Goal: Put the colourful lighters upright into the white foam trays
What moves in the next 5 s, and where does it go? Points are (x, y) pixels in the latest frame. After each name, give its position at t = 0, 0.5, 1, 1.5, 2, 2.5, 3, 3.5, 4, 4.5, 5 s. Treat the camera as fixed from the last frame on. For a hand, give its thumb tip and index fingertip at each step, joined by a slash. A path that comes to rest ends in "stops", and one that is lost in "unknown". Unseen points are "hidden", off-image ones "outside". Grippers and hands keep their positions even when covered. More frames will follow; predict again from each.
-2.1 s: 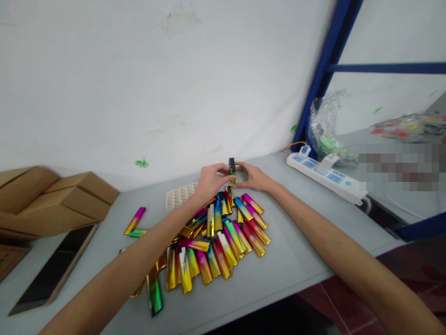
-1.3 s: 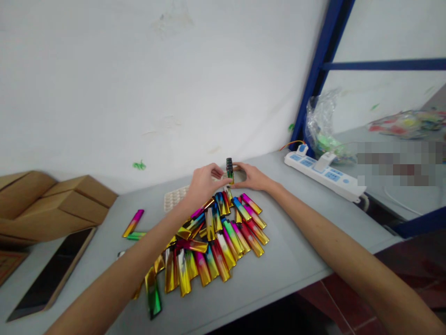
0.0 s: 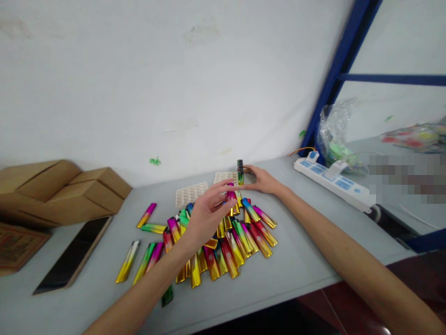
magenta and gold lighter: (232, 196) (216, 204) (209, 214) (209, 212) (215, 174) (233, 169) stops
blue and gold lighter: (250, 209) (250, 209) (250, 209) (250, 209) (250, 209) (250, 209) (250, 209) (250, 209) (250, 209) (253, 203) (230, 197)
left hand: (238, 201)/(238, 187) (227, 204)/(227, 205) (214, 197)/(210, 223) (212, 195)/(212, 221) (219, 169)/(223, 169) (235, 165)/(234, 161) (236, 165)/(231, 162) (235, 171)/(234, 167) (237, 197)/(245, 193) (248, 206)/(254, 204) (224, 187)/(224, 190)

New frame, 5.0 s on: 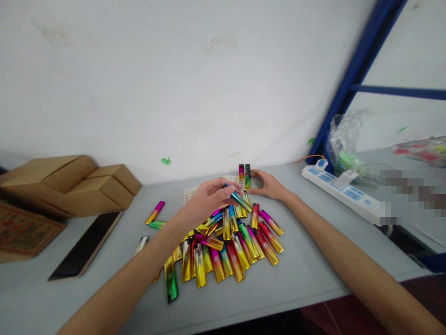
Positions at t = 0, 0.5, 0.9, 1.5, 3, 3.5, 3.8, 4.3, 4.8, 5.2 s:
blue and gold lighter: (240, 199) (214, 194) (210, 202) (214, 193) (241, 172) stops
red and gold lighter: (255, 216) (255, 216) (255, 216) (255, 216) (255, 216) (255, 216) (258, 211) (254, 195) (214, 204) (210, 211)
left hand: (235, 189)/(234, 192) (226, 190)/(216, 201) (221, 197)/(211, 211) (222, 188)/(219, 199) (243, 174)/(238, 173) (256, 204)/(250, 205) (260, 210)/(252, 212) (260, 197)/(254, 198) (225, 195)/(218, 212) (213, 194)/(213, 219)

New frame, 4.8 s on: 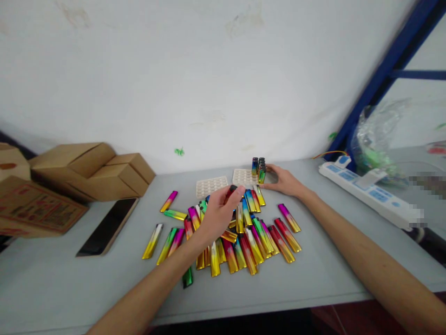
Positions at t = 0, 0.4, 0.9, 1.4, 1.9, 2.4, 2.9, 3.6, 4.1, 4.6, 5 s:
red and gold lighter: (231, 195) (226, 202) (226, 202) (234, 183) (252, 166) (255, 169) stops
magenta and gold lighter: (289, 218) (289, 218) (289, 218) (289, 218) (289, 218) (289, 218) (289, 218) (292, 218) (271, 203) (246, 200) (235, 204)
left hand: (242, 188)/(233, 205) (230, 186)/(229, 211) (232, 188)/(229, 211) (237, 176)/(245, 178) (258, 164)/(254, 161) (257, 171)/(254, 166) (256, 171)/(249, 164) (299, 227)/(291, 203) (284, 207)/(280, 196) (258, 202)/(258, 198) (249, 197)/(233, 217)

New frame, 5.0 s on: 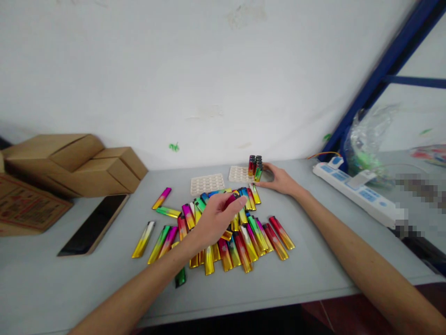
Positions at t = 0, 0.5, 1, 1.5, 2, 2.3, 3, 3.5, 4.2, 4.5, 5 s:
magenta and gold lighter: (231, 202) (233, 205) (238, 188) (246, 167) (251, 169) stops
red and gold lighter: (282, 233) (282, 233) (282, 233) (282, 233) (282, 233) (282, 233) (285, 218) (236, 191) (218, 187) (219, 191) (220, 190)
left hand: (246, 195)/(229, 215) (248, 201)/(233, 218) (247, 185)/(244, 183) (254, 171)/(248, 165) (255, 174)/(250, 167) (258, 175)/(250, 173) (294, 232)/(288, 209) (244, 189)/(240, 175) (231, 179)/(228, 184) (230, 183)/(219, 201) (232, 184)/(223, 199)

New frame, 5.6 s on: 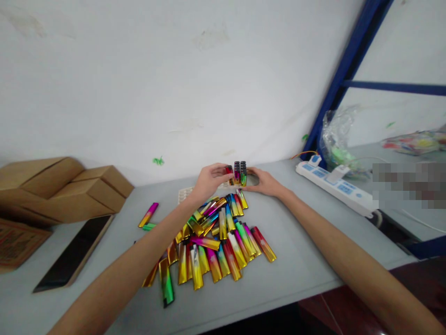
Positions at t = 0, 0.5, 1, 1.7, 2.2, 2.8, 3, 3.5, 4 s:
red and gold lighter: (229, 174) (237, 178) (237, 178) (239, 179) (242, 178) (243, 177) (241, 176) hidden hidden
left hand: (236, 176)/(232, 170) (242, 179)/(237, 175) (242, 180)/(234, 178) (220, 190)/(218, 177) (227, 190)/(223, 172) (227, 190)/(222, 177) (228, 190)/(220, 179) (238, 192)/(228, 182) (253, 186)/(239, 177)
right hand: (243, 190)/(242, 170) (243, 190)/(241, 169) (243, 190)/(242, 169) (244, 189)/(242, 168) (246, 188)/(248, 170) (241, 186)/(244, 179) (240, 188)/(240, 177) (235, 181)/(238, 161) (231, 173)/(232, 164)

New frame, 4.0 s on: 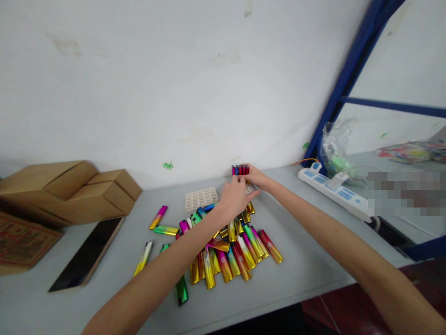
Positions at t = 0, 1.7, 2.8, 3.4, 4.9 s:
white foam tray: (245, 188) (249, 185) (228, 195) (227, 192) (228, 191)
green and gold lighter: hidden (240, 176) (213, 191) stops
silver and gold lighter: hidden hidden (250, 207) (250, 207) (250, 196)
left hand: (258, 191)/(244, 182) (258, 193)/(260, 193) (221, 200)/(215, 186) stops
right hand: (236, 178)/(237, 170) (246, 181)/(245, 170) (219, 195)/(214, 179) (247, 202)/(247, 196) (246, 188)/(251, 201)

